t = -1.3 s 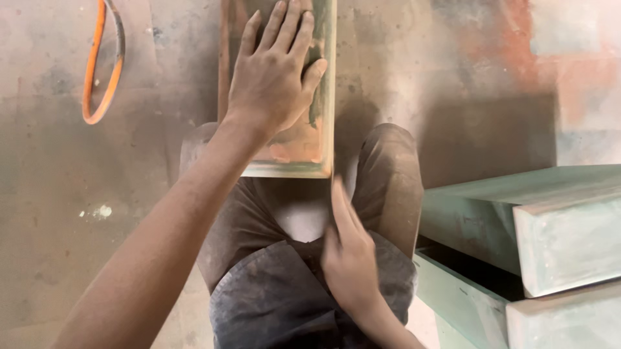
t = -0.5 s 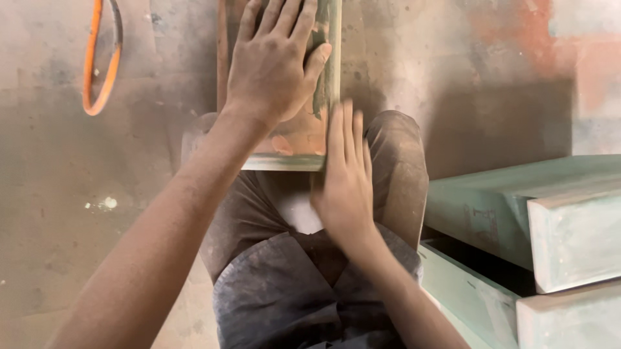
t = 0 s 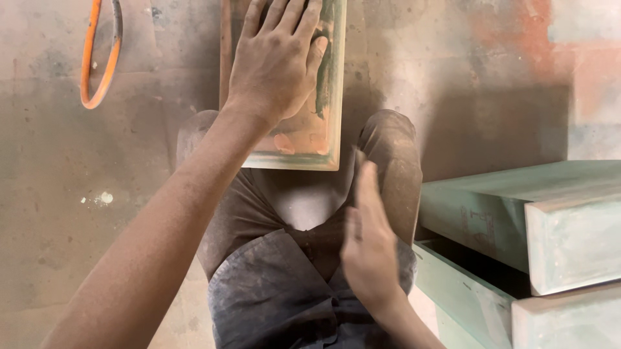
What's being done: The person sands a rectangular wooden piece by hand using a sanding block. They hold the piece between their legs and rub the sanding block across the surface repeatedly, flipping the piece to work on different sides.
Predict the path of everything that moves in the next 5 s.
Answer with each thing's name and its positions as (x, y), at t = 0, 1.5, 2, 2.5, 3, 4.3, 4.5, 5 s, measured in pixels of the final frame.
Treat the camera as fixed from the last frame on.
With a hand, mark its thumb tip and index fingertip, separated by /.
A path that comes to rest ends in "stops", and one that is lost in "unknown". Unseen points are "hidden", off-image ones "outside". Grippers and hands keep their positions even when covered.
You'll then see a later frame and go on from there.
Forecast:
wooden drawer with patchy orange and green front: (283, 54) (288, 40) (286, 42) (285, 40) (286, 39) stops
small dark sanding pad: (357, 179) (338, 67) (339, 6) outside outside (323, 108) (321, 130) hidden
left hand: (323, 40)/outside (307, 23)/outside (312, 36)/outside (309, 35)/outside (310, 31)/outside (298, 19)/outside (296, 13)/outside (315, 140)/(314, 110)
right hand: (350, 209)/(363, 167) (320, 78)/(345, 27) outside outside outside (305, 117)/(310, 78) (300, 175)/(314, 134) (324, 152)/(327, 122)

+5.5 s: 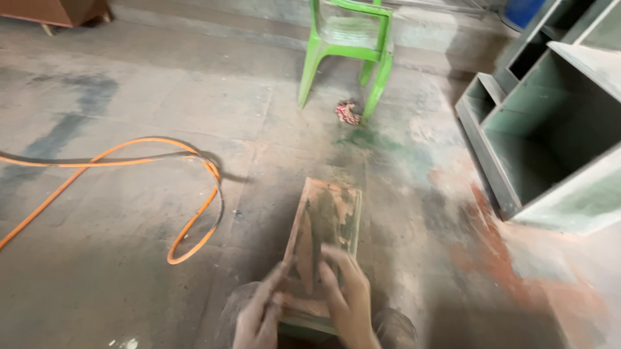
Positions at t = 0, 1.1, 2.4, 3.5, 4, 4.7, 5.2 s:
wooden drawer with patchy orange and green front: (325, 242) (339, 261) (340, 256) (356, 258) (358, 257) stops
left hand: (280, 294)/(284, 267) (308, 299)/(303, 290) (316, 315)/(301, 289) (332, 301)/(330, 265) (345, 289)/(335, 255) (337, 201)/(327, 177) (341, 188)/(322, 169)
right hand: (328, 271)/(326, 254) (365, 251)/(372, 240) (364, 243)/(380, 224) (342, 230)/(355, 211) (353, 222)/(358, 209) (349, 224)/(359, 204) (348, 223)/(358, 203)

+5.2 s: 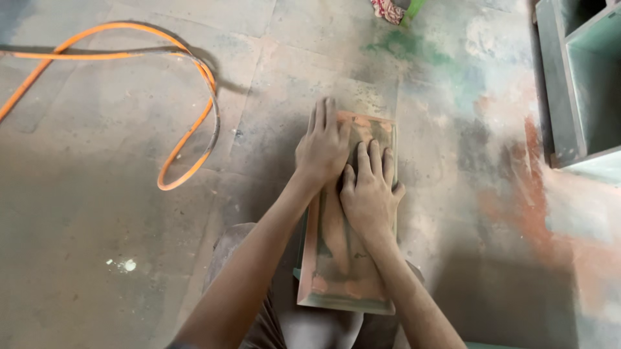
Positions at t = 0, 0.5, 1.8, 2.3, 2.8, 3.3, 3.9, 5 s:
wooden drawer with patchy orange and green front: (353, 205) (352, 205) (357, 199) (358, 194) (356, 196) (355, 190) (351, 196) (349, 203)
small dark sanding pad: hidden hidden hidden hidden hidden hidden (312, 225) (318, 153)
left hand: (346, 124)/(326, 96) (345, 112)/(319, 89) (340, 212)/(333, 186) (346, 144)/(341, 129) (335, 133)/(310, 125) (340, 209)/(337, 181) (321, 229)/(299, 201) (325, 158)/(302, 139)

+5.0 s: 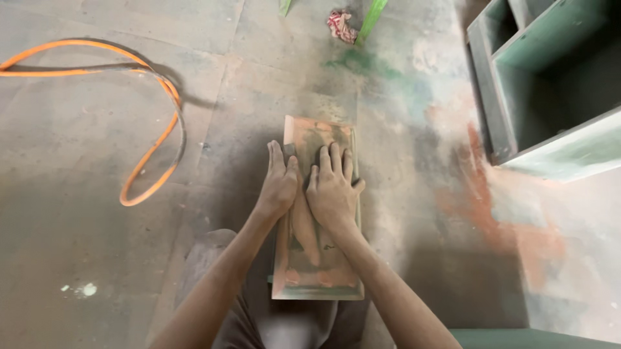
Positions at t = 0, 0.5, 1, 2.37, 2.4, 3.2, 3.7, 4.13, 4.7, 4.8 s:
wooden drawer with patchy orange and green front: (319, 203) (320, 204) (325, 199) (330, 192) (329, 192) (333, 192) (330, 192) (332, 188) (330, 182) (332, 182)
small dark sanding pad: (286, 157) (286, 156) hidden hidden hidden hidden hidden (304, 284) (306, 238) (308, 258)
left hand: (294, 162)/(270, 145) (296, 157)/(275, 142) (297, 182)/(274, 163) (310, 182)/(286, 155) (310, 207)/(286, 178) (314, 221)/(286, 191) (311, 237)/(289, 204) (327, 290)/(298, 249) (346, 276)/(299, 232) (347, 285)/(298, 243)
right hand: (315, 167)/(326, 145) (316, 165)/(327, 144) (320, 167)/(330, 146) (324, 163)/(333, 142) (324, 162)/(333, 141) stops

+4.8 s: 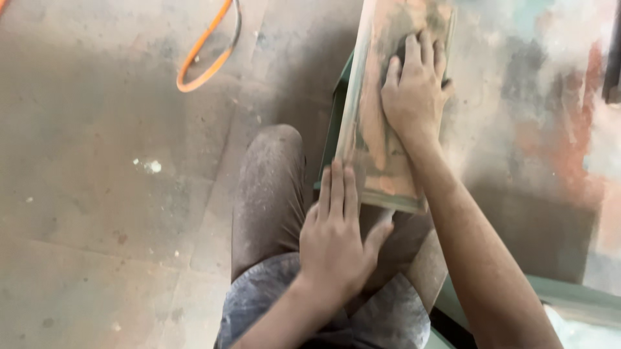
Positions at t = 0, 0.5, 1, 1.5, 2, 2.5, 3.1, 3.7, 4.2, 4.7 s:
wooden drawer with patchy orange and green front: (397, 97) (394, 95) (396, 99) (396, 96) (393, 95) (394, 91) (394, 95) (394, 98) (390, 105) (386, 105)
small dark sanding pad: (351, 174) (357, 158) (352, 156) (348, 154) (320, 220) (333, 170) (324, 202) (316, 231) hidden hidden
left hand: (389, 213)/(344, 156) (381, 162)/(336, 126) (368, 147)/(332, 115) (373, 192)/(338, 141) (301, 247)/(307, 195) (329, 215)/(331, 161) (336, 204)/(345, 155) (298, 270)/(307, 222) (366, 124)/(345, 84) (385, 39)/outside

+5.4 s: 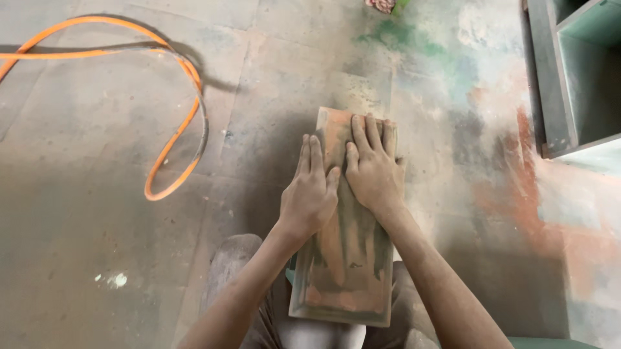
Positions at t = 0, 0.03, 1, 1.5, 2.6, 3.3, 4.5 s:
wooden drawer with patchy orange and green front: (349, 211) (349, 212) (345, 215) (348, 215) (348, 204) (351, 203) (303, 164)
left hand: (335, 156)/(312, 124) (336, 154)/(312, 122) (338, 124)/(322, 96) (343, 137)/(327, 109) (343, 118)/(332, 91) (342, 172)/(325, 140) (224, 84)/(220, 57)
right hand: (350, 148)/(358, 120) (350, 148)/(358, 120) (347, 149)/(360, 119) (351, 150)/(364, 120) (352, 142)/(361, 115) (363, 139)/(364, 116) (390, 179)/(383, 196)

